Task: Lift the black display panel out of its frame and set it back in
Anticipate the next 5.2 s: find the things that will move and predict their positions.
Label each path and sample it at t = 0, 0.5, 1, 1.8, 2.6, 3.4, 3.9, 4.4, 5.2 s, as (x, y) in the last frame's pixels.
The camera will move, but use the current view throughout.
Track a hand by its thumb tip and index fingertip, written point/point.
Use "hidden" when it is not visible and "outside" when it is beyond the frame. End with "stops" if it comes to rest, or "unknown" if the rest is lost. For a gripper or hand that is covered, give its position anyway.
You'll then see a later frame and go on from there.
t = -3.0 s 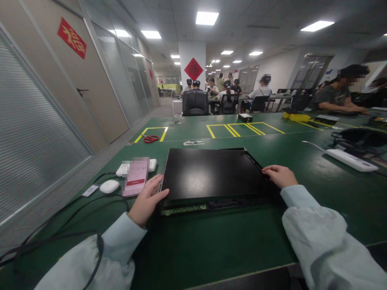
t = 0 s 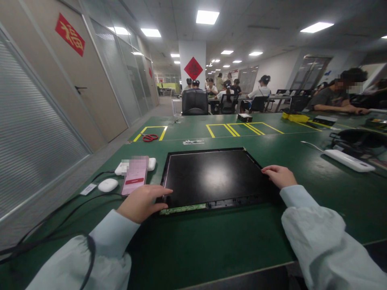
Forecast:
left hand: (165, 205)/(173, 194) (164, 205)/(173, 196) (164, 204)/(172, 195) (165, 192)/(162, 184) unknown
right hand: (264, 171)/(262, 172) (264, 171)/(261, 172) (264, 171)/(261, 172) (251, 179)/(244, 172) (259, 175)/(255, 170) stops

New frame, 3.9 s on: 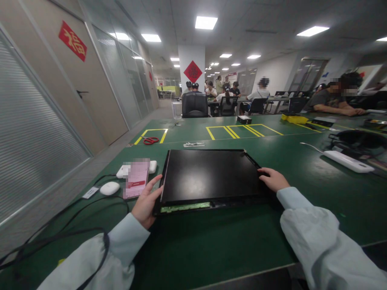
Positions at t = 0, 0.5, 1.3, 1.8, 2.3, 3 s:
black display panel: (211, 173) (211, 172) (211, 173) (211, 170) (213, 165) (216, 165)
left hand: (167, 187)/(161, 174) (168, 184)/(170, 179) unknown
right hand: (261, 176)/(256, 172) (261, 176)/(256, 172) (261, 176)/(256, 172) (260, 173)/(261, 165) unknown

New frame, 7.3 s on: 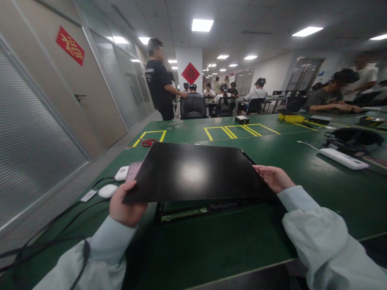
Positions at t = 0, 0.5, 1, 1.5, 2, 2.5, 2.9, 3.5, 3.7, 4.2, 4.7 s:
black display panel: (199, 171) (205, 174) (208, 177) stops
left hand: (140, 181)/(144, 164) (160, 186)/(162, 168) (167, 187)/(168, 172) (169, 185)/(170, 173) (168, 186)/(171, 177) (165, 189)/(165, 178) (166, 187)/(167, 173) (167, 187)/(167, 173) (167, 187)/(167, 174) stops
right hand: (257, 172)/(252, 166) (262, 171)/(262, 169) (261, 170)/(262, 172) (259, 171)/(260, 173) (259, 171)/(259, 173) stops

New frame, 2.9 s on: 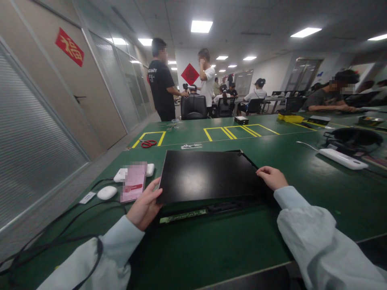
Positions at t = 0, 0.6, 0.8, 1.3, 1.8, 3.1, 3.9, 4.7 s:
left hand: (165, 189)/(166, 175) (166, 188)/(167, 174) (166, 189)/(167, 175) (167, 190)/(168, 178) (167, 191)/(168, 178) (170, 200)/(166, 191) (171, 205)/(169, 188) (169, 213)/(175, 195)

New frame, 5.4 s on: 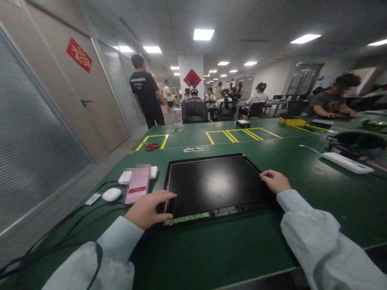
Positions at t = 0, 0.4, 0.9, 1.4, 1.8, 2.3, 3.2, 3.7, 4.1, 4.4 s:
left hand: (170, 215)/(177, 198) (169, 215)/(176, 198) (166, 217)/(174, 197) (167, 216)/(175, 200) (166, 217)/(174, 199) (166, 216)/(175, 201) (170, 207)/(173, 197) (166, 200)/(169, 188) stops

